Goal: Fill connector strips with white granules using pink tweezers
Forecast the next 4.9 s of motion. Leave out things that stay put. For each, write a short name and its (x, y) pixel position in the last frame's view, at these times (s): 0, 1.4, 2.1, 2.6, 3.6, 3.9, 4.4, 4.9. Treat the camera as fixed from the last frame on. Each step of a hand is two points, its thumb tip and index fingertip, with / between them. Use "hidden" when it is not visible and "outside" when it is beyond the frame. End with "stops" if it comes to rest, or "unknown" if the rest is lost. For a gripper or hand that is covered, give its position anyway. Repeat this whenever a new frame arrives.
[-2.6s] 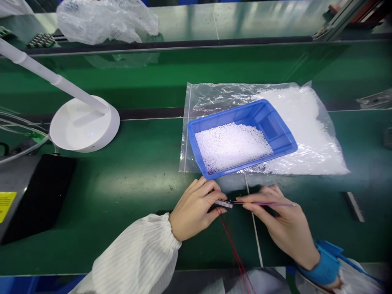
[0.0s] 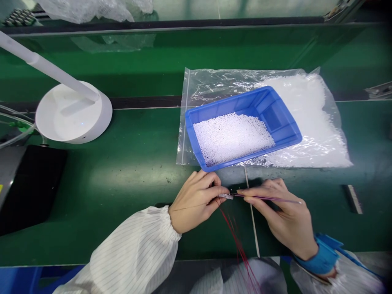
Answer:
pink tweezers: (268, 198) (271, 195) (269, 195) (269, 195) (263, 201) (260, 204) (265, 202) (271, 202)

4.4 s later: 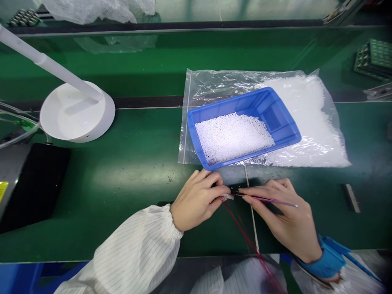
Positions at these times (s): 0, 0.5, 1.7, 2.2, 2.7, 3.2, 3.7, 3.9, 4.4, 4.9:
pink tweezers: (265, 199) (271, 200) (284, 196) (331, 147) (266, 128) (266, 130) (310, 136) (327, 144) (322, 147) (290, 145)
left hand: (226, 195)/(230, 195) (226, 195)/(231, 196) (226, 195)/(232, 194) (226, 196)/(234, 196) (226, 196)/(234, 197) (224, 196)/(233, 197) (225, 196)/(233, 196) (225, 196)/(233, 196) (212, 191)/(226, 188) (229, 156)/(231, 158)
right hand: (247, 197)/(241, 192) (250, 197)/(244, 192) (259, 195)/(255, 189) (282, 151)/(282, 141) (249, 134)/(250, 137) (250, 134)/(251, 139) (274, 140)/(271, 135) (289, 146)/(288, 137) (288, 149)/(287, 144) (258, 149)/(256, 146)

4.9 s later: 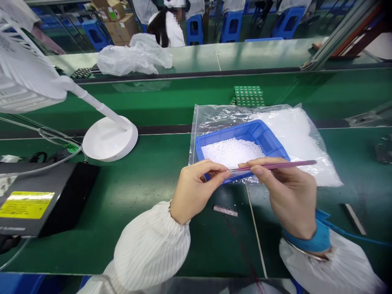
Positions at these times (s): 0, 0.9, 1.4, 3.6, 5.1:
pink tweezers: (273, 166) (296, 186) (283, 181) (341, 213) (277, 214)
left hand: (229, 173)/(231, 175) (232, 175)/(230, 180) (231, 177)/(231, 180) (210, 212)/(218, 202) (236, 211)/(239, 209)
right hand: (251, 168)/(248, 166) (258, 185)/(258, 177) (252, 180)/(251, 177) (314, 211)/(310, 209) (258, 213)/(254, 211)

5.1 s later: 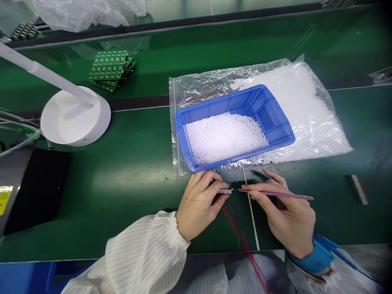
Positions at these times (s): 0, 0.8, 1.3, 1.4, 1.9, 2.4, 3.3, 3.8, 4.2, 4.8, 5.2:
pink tweezers: (274, 194) (268, 198) (270, 196) (273, 195) (270, 193) (270, 193) (269, 198) (266, 198) (273, 201) (276, 131) (257, 129)
right hand: (252, 192)/(248, 191) (246, 195)/(241, 193) (248, 194)/(245, 190) (248, 193)/(246, 190) (248, 193)/(245, 191) (247, 192)/(245, 189) (246, 196)/(242, 193) (243, 194)/(239, 192) (246, 197)/(242, 194) (254, 135)/(252, 133) (242, 134)/(243, 135)

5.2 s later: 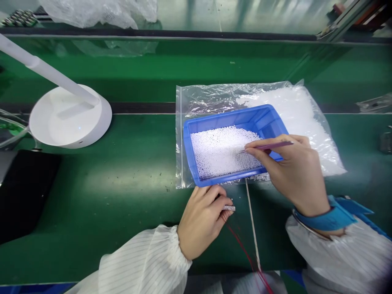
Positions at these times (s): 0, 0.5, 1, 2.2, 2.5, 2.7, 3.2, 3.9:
pink tweezers: (265, 147) (263, 142) (313, 150) (275, 218) (275, 219) (278, 218) (273, 204) (278, 212)
right hand: (250, 151)/(250, 151) (246, 146)/(249, 148) (275, 151)/(271, 147) (253, 215)/(249, 209) (254, 215)/(251, 210) (254, 212)/(250, 207) (254, 205)/(251, 203) (257, 211)/(252, 207)

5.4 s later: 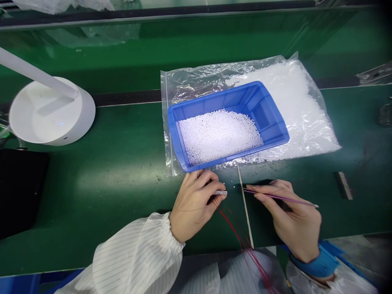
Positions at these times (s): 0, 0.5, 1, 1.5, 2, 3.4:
pink tweezers: (279, 198) (276, 196) (276, 196) (266, 197) (269, 197) (267, 194)
right hand: (256, 196)/(253, 191) (253, 194)/(250, 189) (254, 193)/(250, 189) (246, 195)/(242, 192) (248, 195)/(245, 190) (247, 194)/(243, 189)

